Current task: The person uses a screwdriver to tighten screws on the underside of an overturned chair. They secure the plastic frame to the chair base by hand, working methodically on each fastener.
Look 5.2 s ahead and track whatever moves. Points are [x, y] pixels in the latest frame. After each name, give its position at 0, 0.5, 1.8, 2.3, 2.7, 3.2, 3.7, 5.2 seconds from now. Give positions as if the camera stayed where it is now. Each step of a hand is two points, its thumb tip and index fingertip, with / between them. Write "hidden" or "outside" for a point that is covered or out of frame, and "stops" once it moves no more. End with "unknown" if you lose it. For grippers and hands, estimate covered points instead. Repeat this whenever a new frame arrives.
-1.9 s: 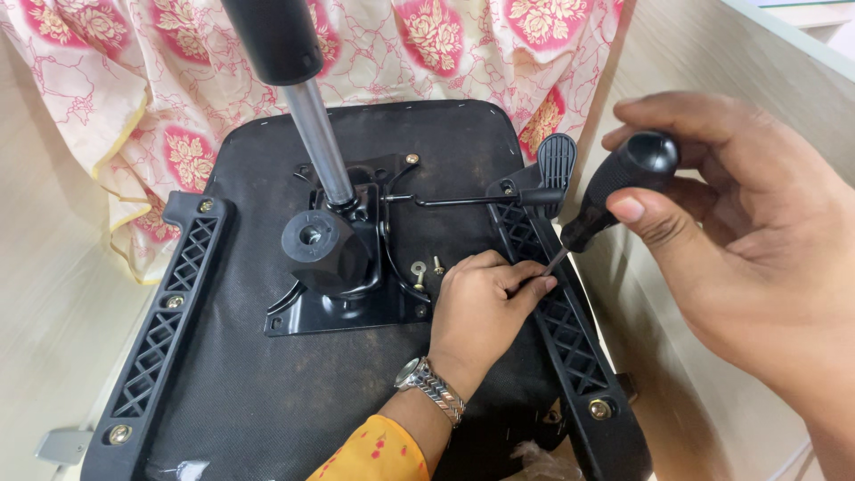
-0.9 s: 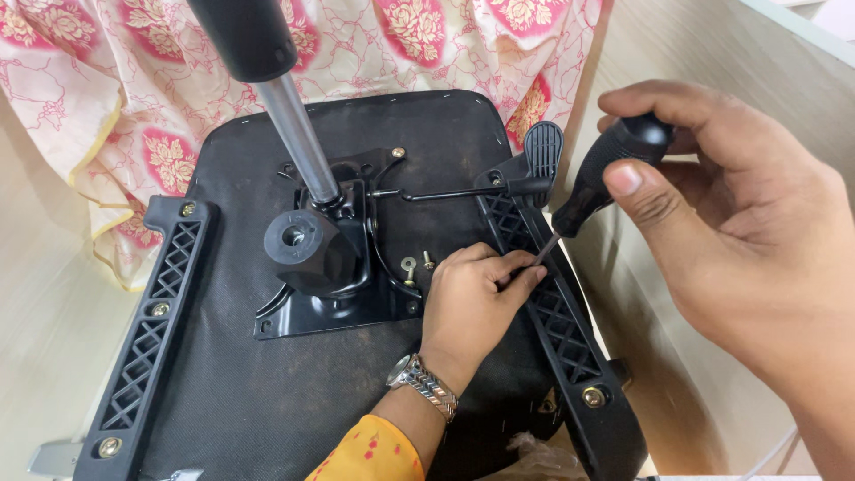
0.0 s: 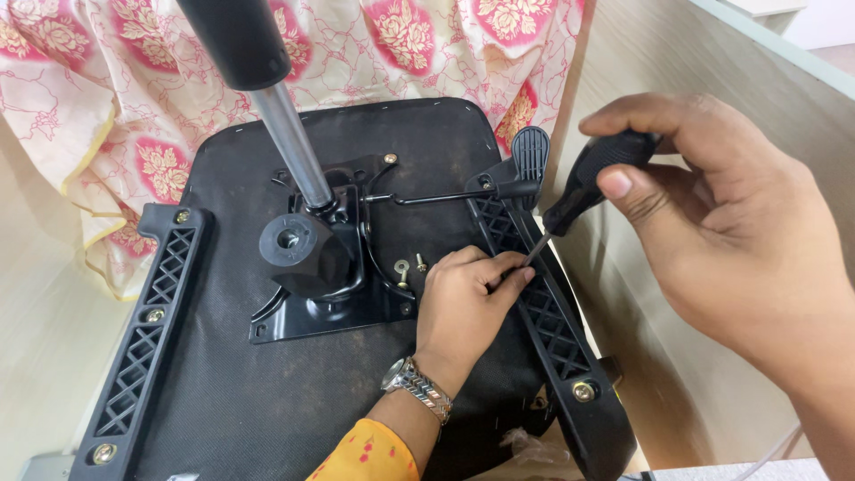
black-handled screwdriver: [583, 190] [570, 198] [564, 202] [568, 201] [565, 198] [566, 207] [578, 193] [560, 209]
right hand: [607, 177]/[599, 126] [599, 191]/[580, 147] [589, 200]/[571, 158] [586, 208]/[569, 138] [580, 215]/[558, 140] [586, 222]/[567, 166] [573, 203]/[590, 138] [582, 212]/[564, 174]

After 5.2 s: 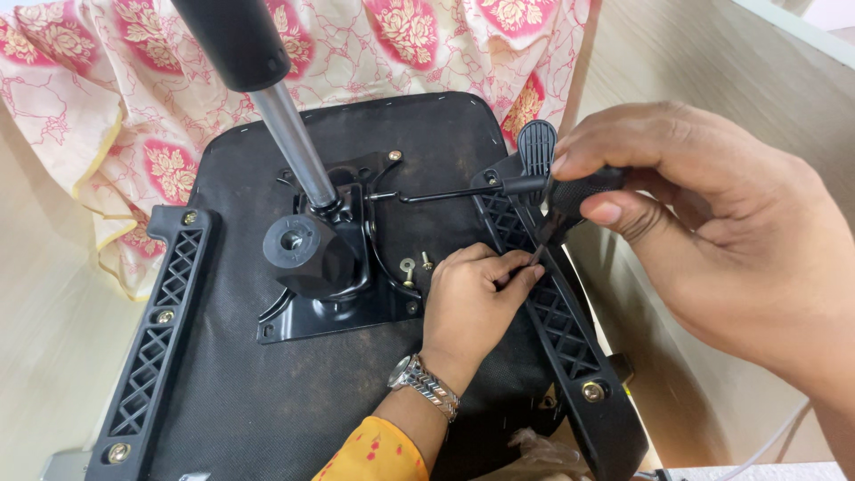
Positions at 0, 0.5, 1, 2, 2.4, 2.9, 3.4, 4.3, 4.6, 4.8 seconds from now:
black-handled screwdriver: [566, 204] [566, 203] [584, 188] [566, 204] [567, 209] [577, 200] [574, 207] [574, 200] [572, 193] [579, 188]
right hand: [589, 207]/[570, 168] [582, 208]/[575, 163] [573, 218]/[589, 136] [590, 207]/[569, 157] [579, 221]/[565, 174] [561, 236]/[576, 148] [596, 211]/[584, 169] [613, 202]/[587, 151] [579, 214]/[578, 143] [583, 198]/[592, 140]

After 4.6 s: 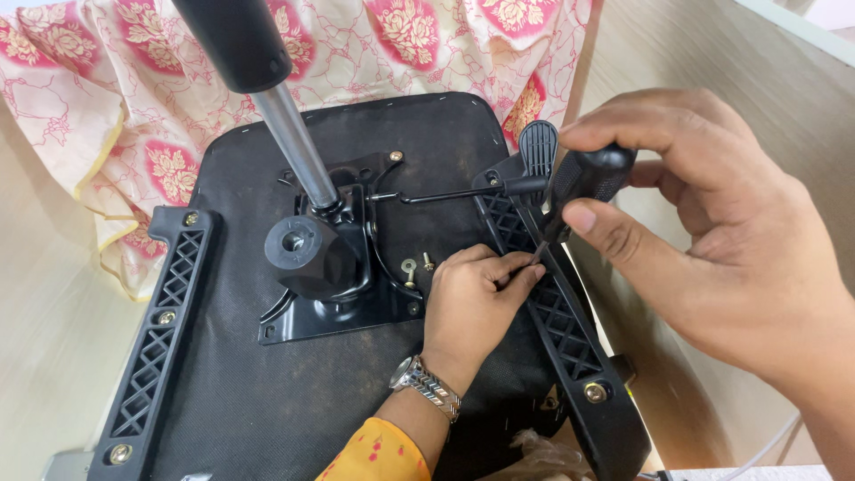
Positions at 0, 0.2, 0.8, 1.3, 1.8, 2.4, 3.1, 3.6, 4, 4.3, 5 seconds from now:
black-handled screwdriver: [572, 194] [579, 189] [563, 198] [552, 227] [567, 216] [586, 194] stops
right hand: [579, 216]/[577, 143] [582, 199]/[591, 141] [575, 218]/[567, 148] [569, 254]/[540, 194] [562, 247]/[554, 187] [612, 183]/[597, 134] [595, 184]/[601, 135] [613, 181]/[598, 128] [604, 182]/[604, 126] [614, 175]/[607, 137] [600, 177]/[605, 122]

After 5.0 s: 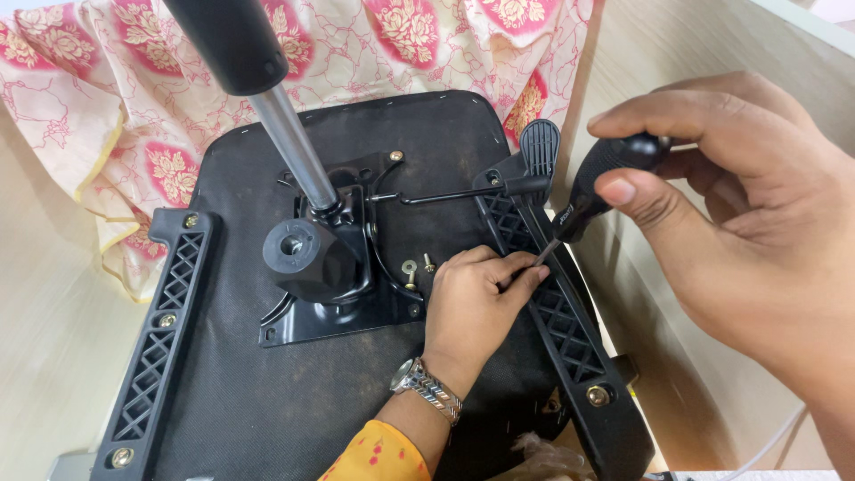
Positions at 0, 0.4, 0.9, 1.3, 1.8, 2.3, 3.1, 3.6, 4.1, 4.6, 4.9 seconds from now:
right hand: [601, 177]/[607, 121] [603, 183]/[616, 104] [609, 181]/[611, 129] [612, 183]/[615, 127] [629, 158]/[620, 103] [611, 172]/[615, 131] [596, 194]/[605, 148] [615, 185]/[603, 134] [597, 192]/[594, 148] [602, 195]/[597, 132] [587, 202]/[590, 145]

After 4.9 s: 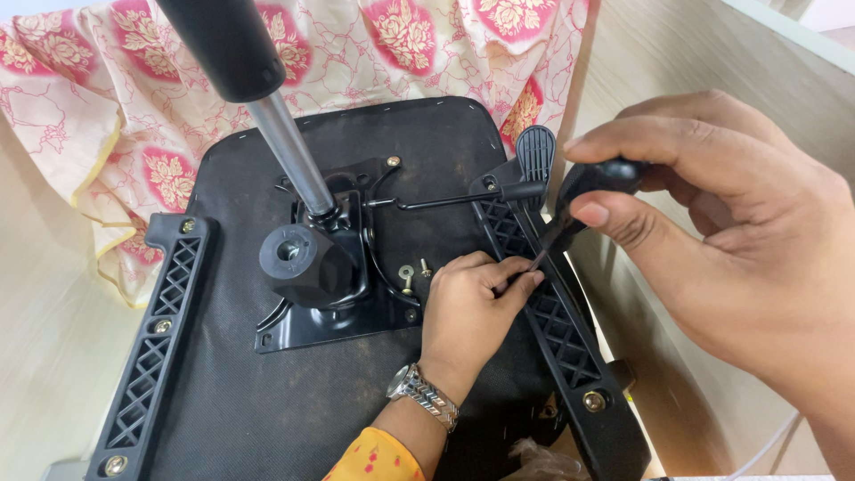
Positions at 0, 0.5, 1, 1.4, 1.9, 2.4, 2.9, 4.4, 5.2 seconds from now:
black-handled screwdriver: [572, 206] [570, 203] [574, 196] [584, 196] [589, 194] [574, 206] [587, 187] stops
right hand: [581, 210]/[583, 153] [592, 212]/[573, 157] [600, 197]/[583, 134] [602, 174]/[609, 125] [619, 171]/[608, 133] [598, 197]/[588, 162] [606, 182]/[606, 117] [635, 179]/[609, 133] [606, 193]/[611, 114]

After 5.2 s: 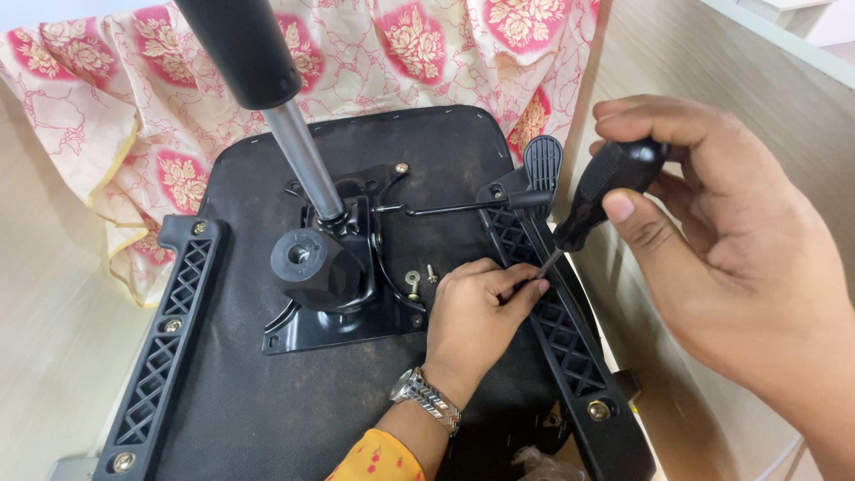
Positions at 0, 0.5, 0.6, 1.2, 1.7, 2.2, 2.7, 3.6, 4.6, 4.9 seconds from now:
black-handled screwdriver: [596, 196] [594, 204] [595, 205] [600, 193] [593, 205] [597, 193] [594, 203] [616, 202] [606, 202] [590, 208]
right hand: [613, 201]/[618, 125] [603, 193]/[615, 147] [610, 191]/[619, 147] [622, 190]/[613, 118] [612, 198]/[609, 153] [597, 200]/[616, 121] [630, 187]/[604, 148] [644, 177]/[659, 114] [618, 185]/[630, 126] [608, 201]/[602, 144]

